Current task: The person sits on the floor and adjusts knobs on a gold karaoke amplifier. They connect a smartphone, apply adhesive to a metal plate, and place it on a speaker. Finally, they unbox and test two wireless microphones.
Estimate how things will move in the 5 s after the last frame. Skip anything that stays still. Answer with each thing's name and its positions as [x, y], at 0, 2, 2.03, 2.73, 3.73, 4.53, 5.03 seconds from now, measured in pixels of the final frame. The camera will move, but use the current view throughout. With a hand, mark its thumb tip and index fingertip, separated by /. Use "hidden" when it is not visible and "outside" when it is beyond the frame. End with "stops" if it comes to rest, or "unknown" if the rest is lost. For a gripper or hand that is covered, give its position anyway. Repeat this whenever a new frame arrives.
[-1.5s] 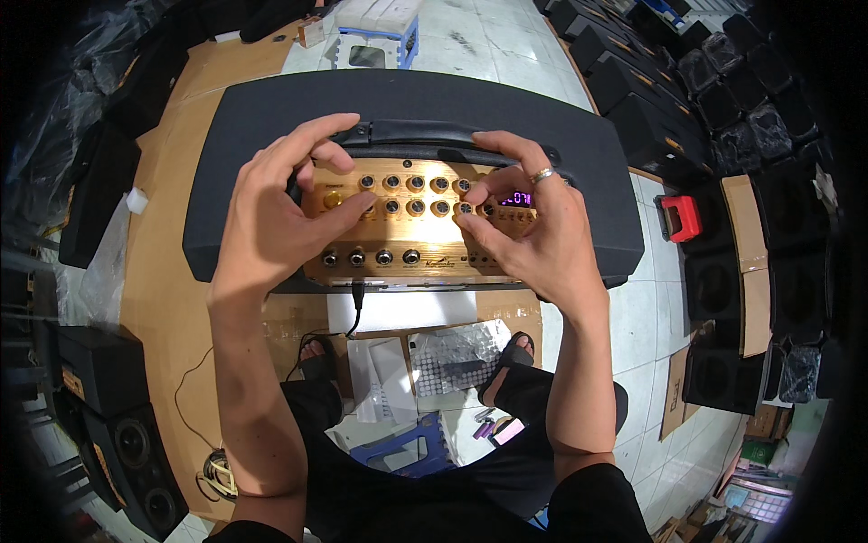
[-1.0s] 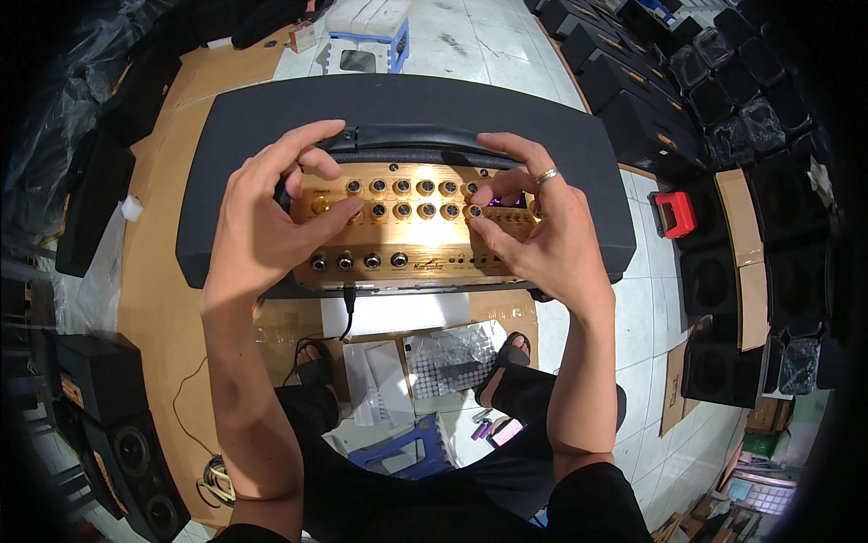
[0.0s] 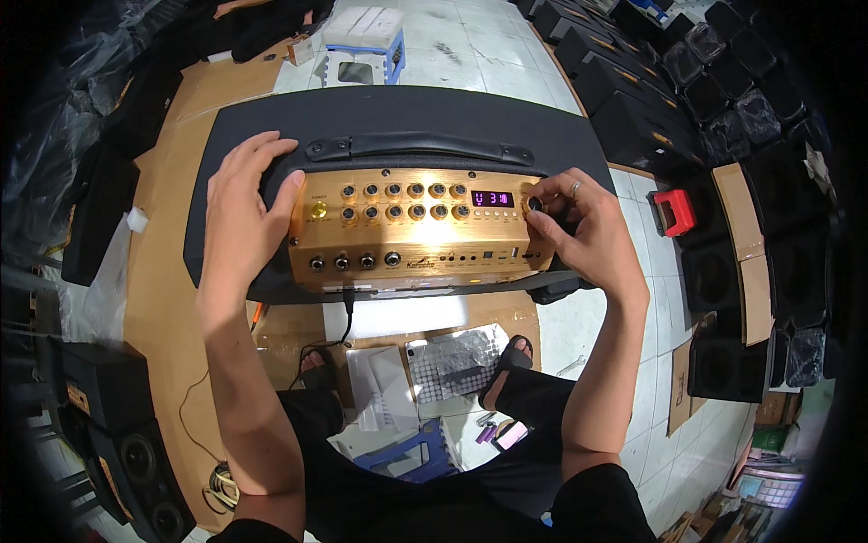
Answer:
metal logo plate: hidden [522, 384] [522, 383] [547, 480] [488, 453] [477, 450] [439, 429]
red backing film: hidden [516, 384] [517, 383] [551, 476] [492, 451] [507, 438] [625, 448]
left hand: [287, 173]/[286, 144] [408, 450]/[409, 435] [408, 450]/[410, 436] [546, 495]/[564, 455] [483, 461]/[491, 430] [488, 461]/[494, 427] [440, 441]/[440, 394]
right hand: [536, 215]/[540, 195] [515, 389]/[521, 381] [514, 391]/[520, 382] [562, 479]/[551, 475] [507, 468]/[509, 464] [515, 440]/[518, 443] [637, 447]/[638, 447]

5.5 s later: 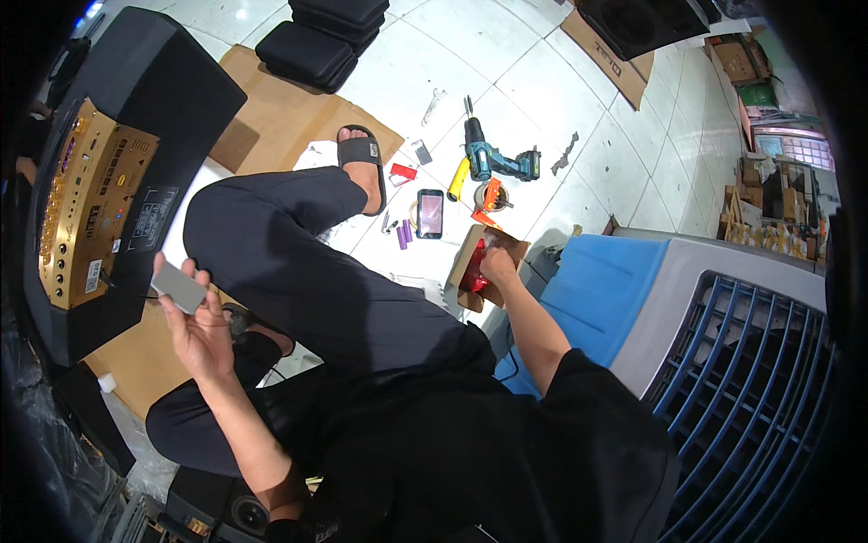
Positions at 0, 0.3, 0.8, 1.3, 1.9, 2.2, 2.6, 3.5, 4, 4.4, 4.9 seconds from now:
metal logo plate: [179, 286] [174, 286] [192, 283] [202, 277] [191, 302] [201, 294] [214, 285] [225, 290] [224, 287] [227, 286] [221, 290]
orange glue tube: [491, 194] [492, 192] [503, 158] [97, 318] [104, 339] [109, 326] [119, 307] [118, 292] stops
left hand: [159, 306]/[158, 261] [156, 301]/[154, 256] [167, 298]/[168, 258] [173, 292]/[181, 242] [163, 309]/[176, 260] [172, 301]/[186, 256] [184, 294]/[204, 252] [196, 296]/[208, 251] stops
right hand: [486, 251]/[491, 249] [487, 204]/[496, 200] [498, 165]/[495, 160] [166, 297]/[149, 263] [167, 315]/[157, 282] [173, 306]/[167, 283] [181, 288]/[173, 264] [178, 279]/[168, 252] [177, 275]/[169, 249] stops

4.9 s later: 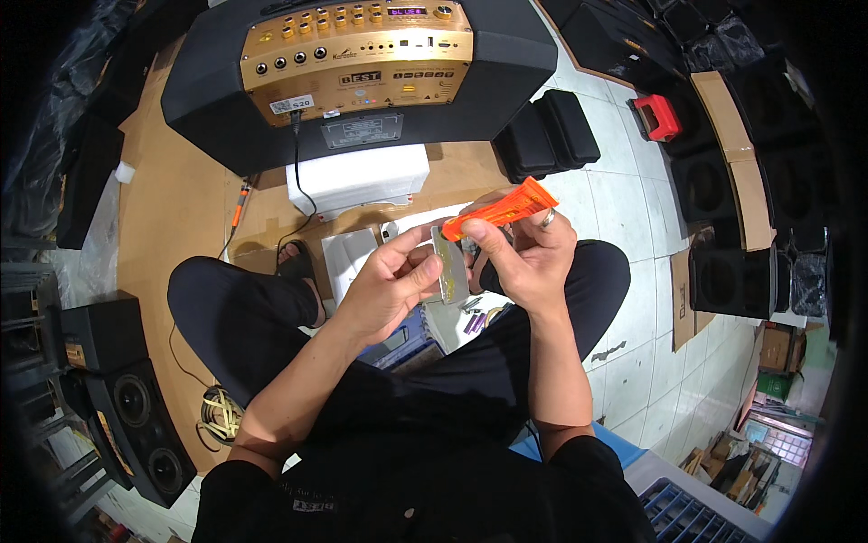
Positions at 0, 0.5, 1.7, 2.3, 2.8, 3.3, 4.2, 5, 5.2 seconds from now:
metal logo plate: [449, 265] [446, 260] [437, 252] [436, 255] [440, 260] [445, 264] [440, 262] [436, 253] [378, 222]
orange glue tube: [502, 210] [504, 220] [499, 252] [501, 253] [500, 239] [502, 219] [494, 231] [599, 237] [698, 318]
left hand: [440, 255]/[455, 228] [435, 256]/[453, 241] [421, 241]/[442, 227] [422, 239]/[442, 227] [424, 247]/[446, 239] [428, 254]/[449, 242] [424, 248]/[443, 236] [421, 248]/[440, 224] [370, 238]/[374, 187]
right hand: [468, 224]/[481, 208] [469, 251]/[477, 229] [462, 289]/[470, 264] [469, 274]/[476, 251] [467, 270]/[476, 243] [468, 246]/[478, 220] [462, 259]/[469, 229] [605, 248]/[592, 218] [692, 289]/[680, 269]

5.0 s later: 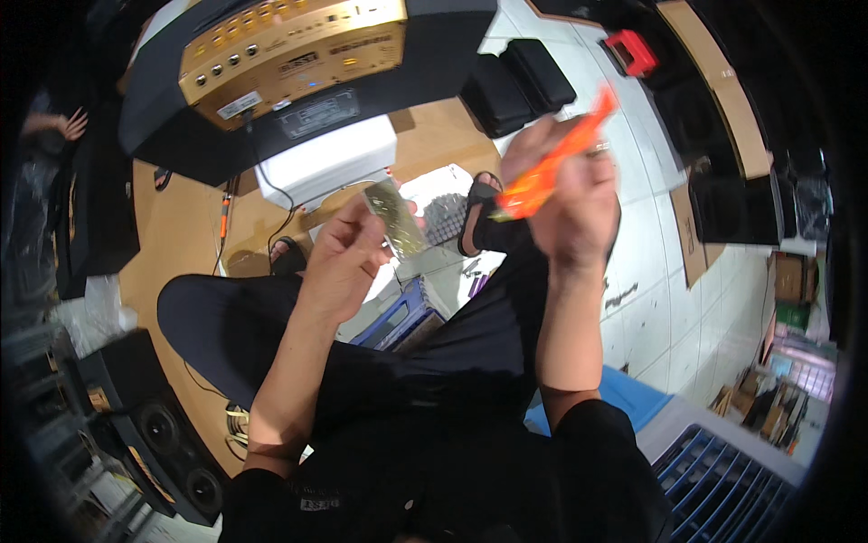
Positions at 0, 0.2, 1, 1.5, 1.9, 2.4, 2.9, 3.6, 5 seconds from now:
metal logo plate: [395, 219] [333, 201] [633, 398] [550, 300] [473, 222] [369, 240] [401, 333] outside [301, 64]
orange glue tube: [553, 160] [692, 233] [577, 292] [568, 292] [604, 305] hidden hidden hidden hidden
left hand: [376, 217]/[393, 188] [323, 219]/[325, 168] [591, 441]/[648, 335] [533, 491]/[652, 368] [477, 253]/[457, 147] [362, 263]/[342, 169] [381, 374]/[397, 247] [137, 66]/[141, 66] [216, 36]/[211, 43]
right hand: [561, 170]/[540, 140] [688, 211]/[670, 190] [559, 296]/[566, 298] [561, 291]/[563, 298] [638, 225]/[634, 228] [457, 222]/[448, 219] [441, 308]/[404, 311] outside [312, 54]/[310, 60]

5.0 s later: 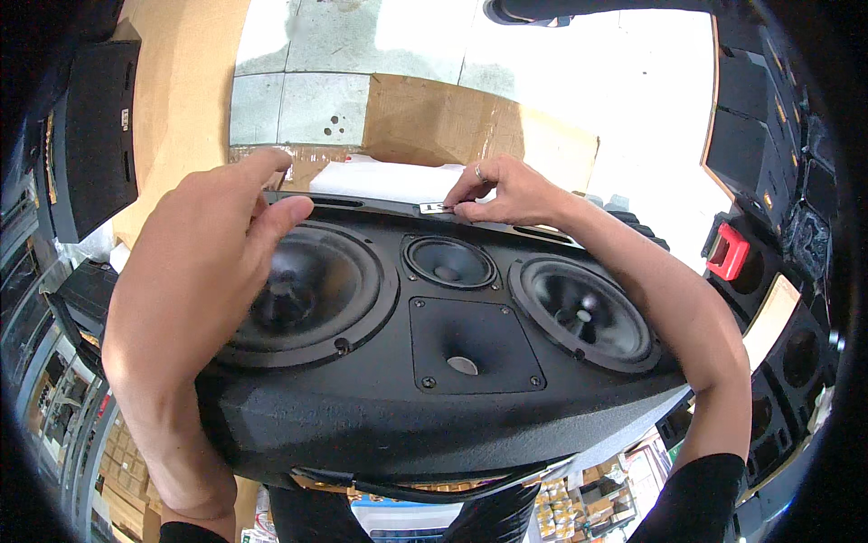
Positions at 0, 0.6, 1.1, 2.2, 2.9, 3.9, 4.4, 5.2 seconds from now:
left hand: [293, 206]/[275, 167] [294, 212]/[282, 164] [315, 210]/[302, 157] [295, 191]/[282, 161] [298, 178]/[283, 147] [299, 168]/[282, 145] outside [402, 531]/[411, 528]
right hand: [462, 210]/[452, 205] [456, 214]/[445, 211] [455, 218]/[441, 215] [475, 208]/[449, 211] [472, 204]/[430, 206] [420, 196]/[428, 162] [698, 301]/[689, 273] [570, 452]/[573, 444]

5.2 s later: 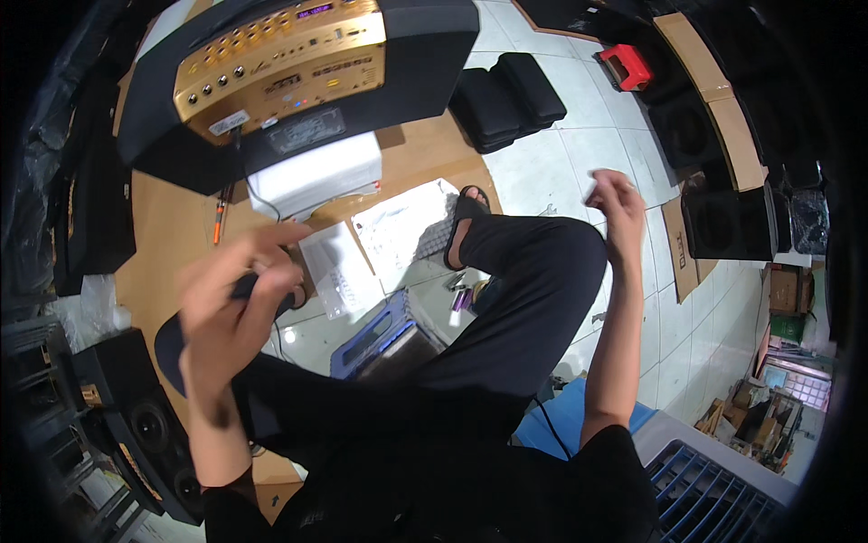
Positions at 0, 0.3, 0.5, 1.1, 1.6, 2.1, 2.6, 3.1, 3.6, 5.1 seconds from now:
black zippered case: [486, 106] [486, 106] [477, 44] [412, 47] [263, 313] [271, 321] [330, 260] [301, 244] [277, 245] [348, 279]
left hand: [281, 276]/[289, 237] [303, 22]/outside [260, 25]/outside [416, 230]/[408, 214] [375, 280]/[329, 236] [376, 299]/[341, 250] [338, 296]/[302, 241] [272, 298]/[256, 247] [212, 311]/[221, 251] [311, 293]/[329, 261]
right hand: [594, 174]/[590, 170] [532, 150]/[538, 130] [462, 128]/[485, 92] [492, 208]/[516, 182] [352, 272]/[331, 228] [399, 209]/[387, 216] [392, 203]/[381, 208] [391, 223]/[393, 235] [374, 226]/[377, 221] [415, 247]/[416, 246]

